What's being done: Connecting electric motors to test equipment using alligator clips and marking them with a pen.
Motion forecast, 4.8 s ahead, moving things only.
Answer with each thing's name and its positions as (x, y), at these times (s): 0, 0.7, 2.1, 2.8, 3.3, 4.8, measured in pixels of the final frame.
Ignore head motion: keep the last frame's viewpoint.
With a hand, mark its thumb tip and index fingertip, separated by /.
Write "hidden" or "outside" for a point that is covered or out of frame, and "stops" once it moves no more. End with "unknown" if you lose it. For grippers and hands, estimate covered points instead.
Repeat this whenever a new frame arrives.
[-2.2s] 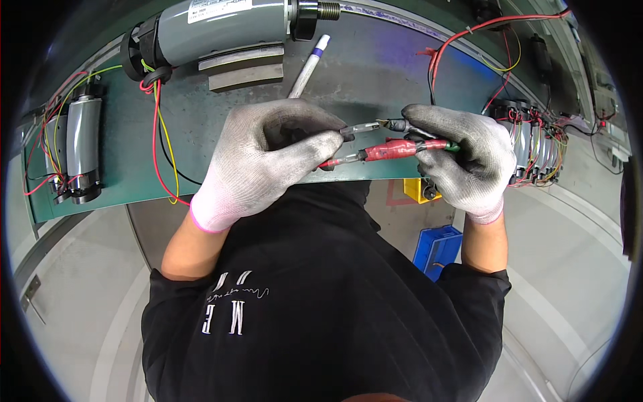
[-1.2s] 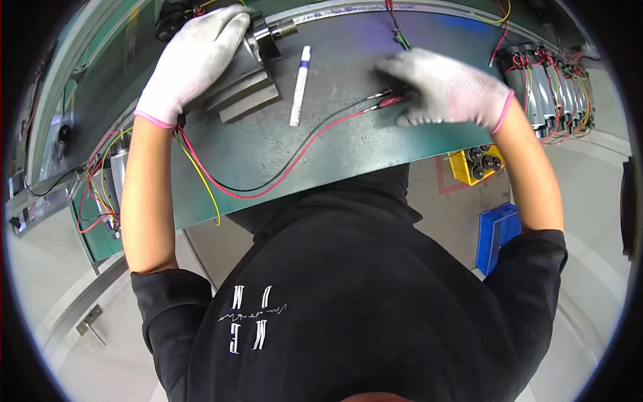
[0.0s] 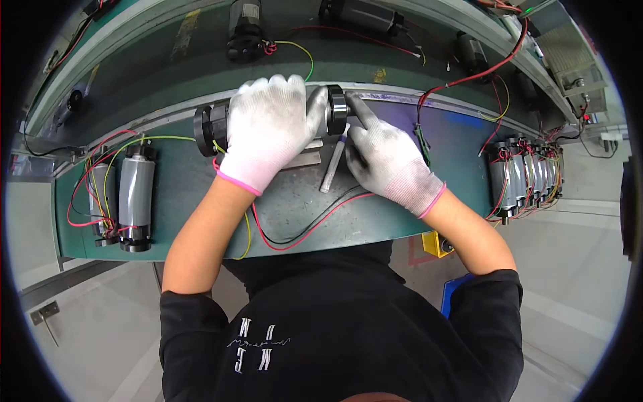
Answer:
white marker pen with purple band: (335, 161) (335, 161) (335, 161) (324, 158) (391, 150) hidden
red and black alligator clip test leads: (406, 184) (406, 184) (432, 163) (470, 125) stops
left hand: (317, 94)/(287, 101) (327, 99)/(296, 101) (340, 275)/(347, 253) (327, 123)/(332, 79) (325, 125)/(330, 85) (231, 224)/(223, 211)
right hand: (356, 151)/(354, 133) (456, 5)/outside (449, 165)/(440, 150) (323, 153)/(326, 129) (393, 138)/(367, 132) (198, 143)/(206, 129)

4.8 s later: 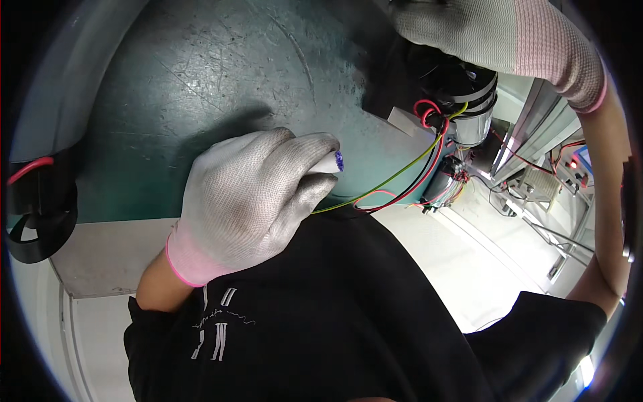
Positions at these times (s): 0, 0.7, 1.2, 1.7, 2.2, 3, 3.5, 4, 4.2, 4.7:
grey cylindrical electric motor: (457, 95) (457, 95) (457, 95) (423, 57) (432, 71) (433, 75) (437, 49) (334, 125) (379, 78) hidden
white marker pen with purple band: hidden (535, 201) (512, 194) (448, 180) (423, 157) (429, 163) (432, 165) (435, 164) (439, 165) (423, 152)
left hand: (327, 178)/(326, 151) (437, 207)/(444, 173) (447, 188)/(470, 153) (439, 110)/(470, 72) (434, 119)/(468, 90) (433, 107)/(472, 88) (551, 91)/(500, 9) outside/(467, 19) unknown
right hand: (396, 26)/(429, 32) (476, 232)/(487, 181) (499, 204)/(487, 197) (440, 165)/(447, 154) (407, 146)/(425, 133) (408, 148)/(427, 136) (413, 146)/(431, 136) (414, 147)/(429, 134) (416, 147)/(433, 136) (402, 149)/(412, 129)

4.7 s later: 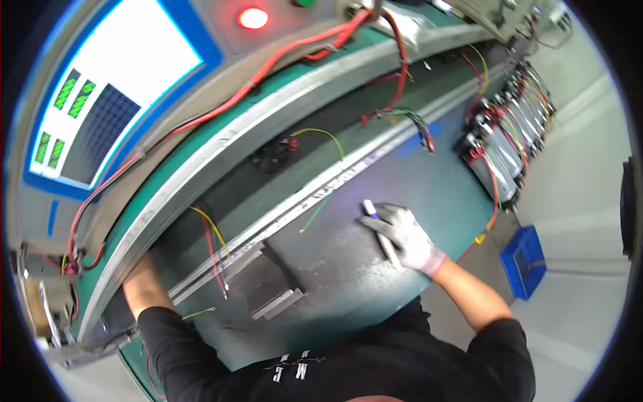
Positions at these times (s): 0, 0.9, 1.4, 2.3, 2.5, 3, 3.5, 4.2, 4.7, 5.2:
grey cylindrical electric motor: hidden hidden (483, 221) (353, 357) (319, 370) outside (244, 288) (243, 293) stops
white marker pen with purple band: (382, 234) (342, 253) stops
red and black alligator clip test leads: (427, 141) (427, 141) (427, 141) (427, 141) (427, 141) (427, 141) (427, 141) (427, 141) (427, 128) (387, 252)
left hand: (163, 242)/(150, 240) (219, 369)/(215, 350) (345, 342)/(360, 334) (283, 368)/(270, 316) (265, 395)/(238, 350) outside (212, 294)/(190, 275) (343, 357)/(346, 351) (448, 329)/(448, 323) (332, 299)/(338, 289)
right hand: (382, 240)/(366, 220) (357, 103)/(358, 89) (503, 239)/(476, 219) (425, 314)/(375, 307) (401, 341)/(367, 282) outside (266, 255)/(272, 229) (382, 360)/(378, 359) (428, 124)/(418, 110) (407, 254)/(398, 234)

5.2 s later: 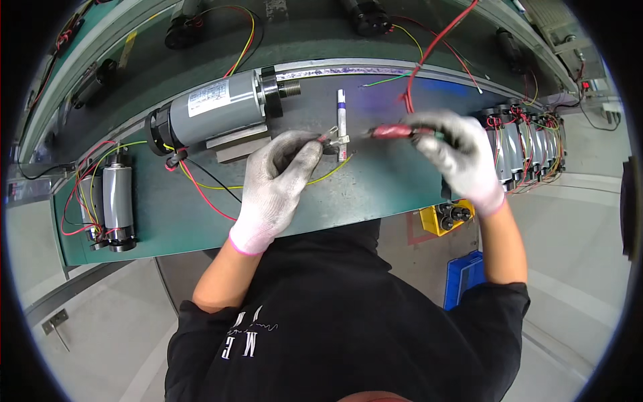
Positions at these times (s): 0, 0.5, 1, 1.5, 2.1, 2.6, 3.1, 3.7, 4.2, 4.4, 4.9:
red and black alligator clip test leads: (392, 132) (355, 138) (354, 153) (357, 152) (352, 162) (357, 147) (360, 149) (391, 178) (397, 181) stops
left hand: (315, 147)/(323, 146) (308, 163)/(319, 168) (299, 168)/(313, 182) (295, 167)/(308, 185) (309, 172)/(316, 180) (312, 170)/(308, 165) (315, 174)/(310, 164) (265, 93)/(267, 66) (263, 57)/(257, 59) (251, 73)/(234, 75) (256, 72)/(231, 86)
right hand: (414, 140)/(410, 121) (392, 150)/(385, 126) (393, 161)/(383, 139) (396, 162)/(387, 136) (383, 169)/(378, 149) (385, 157)/(383, 139) (386, 159)/(382, 143) (388, 191)/(387, 162) (422, 7)/outside unknown

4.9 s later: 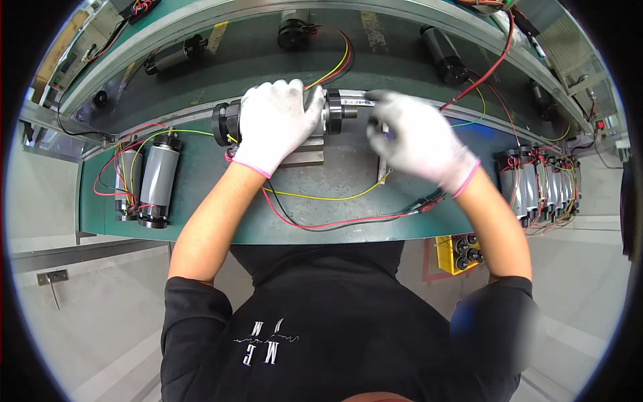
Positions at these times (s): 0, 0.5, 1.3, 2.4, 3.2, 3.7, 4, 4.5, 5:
white marker pen with purple band: (383, 166) (383, 166) (383, 166) (383, 166) (383, 166) (383, 166) (383, 166) (380, 159) (402, 181)
red and black alligator clip test leads: (427, 205) (427, 205) (427, 205) (427, 205) (427, 205) (425, 213) (451, 177) (481, 132) (481, 132)
left hand: (319, 92)/(293, 100) (323, 95)/(293, 102) (324, 98)/(296, 105) (320, 97)/(293, 104) (315, 98)/(289, 102) (368, 255)/(368, 244) (350, 216)/(376, 178) (325, 130)/(323, 97) (298, 194)/(299, 176)
right hand: (376, 129)/(381, 121) (352, 155)/(361, 144) (356, 165)/(361, 154) (446, 20)/outside (459, 136)/(440, 99) (443, 205)/(435, 187) (443, 155)/(435, 134) (384, 146)/(383, 125) (323, 187)/(350, 210)

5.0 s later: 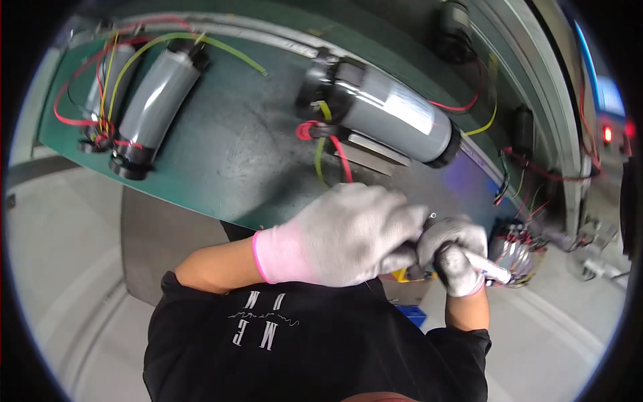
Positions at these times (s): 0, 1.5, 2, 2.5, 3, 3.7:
grey cylindrical electric motor: (387, 111) (387, 111) (387, 111) (387, 111) (380, 116) (371, 101)
white marker pen with purple band: (477, 261) (290, 51) (369, 103) (491, 226) (462, 237) (460, 233)
left hand: (384, 229)/(393, 209) (277, 187)/(269, 168) (318, 192)/(309, 151) (436, 240)/(444, 210) (412, 147)/(454, 115) (400, 138)/(422, 87)
right hand: (446, 264)/(418, 260) (295, 84)/(310, 78) (331, 166)/(345, 102) (459, 237)/(458, 207) (463, 222)/(462, 210) (458, 216)/(458, 203)

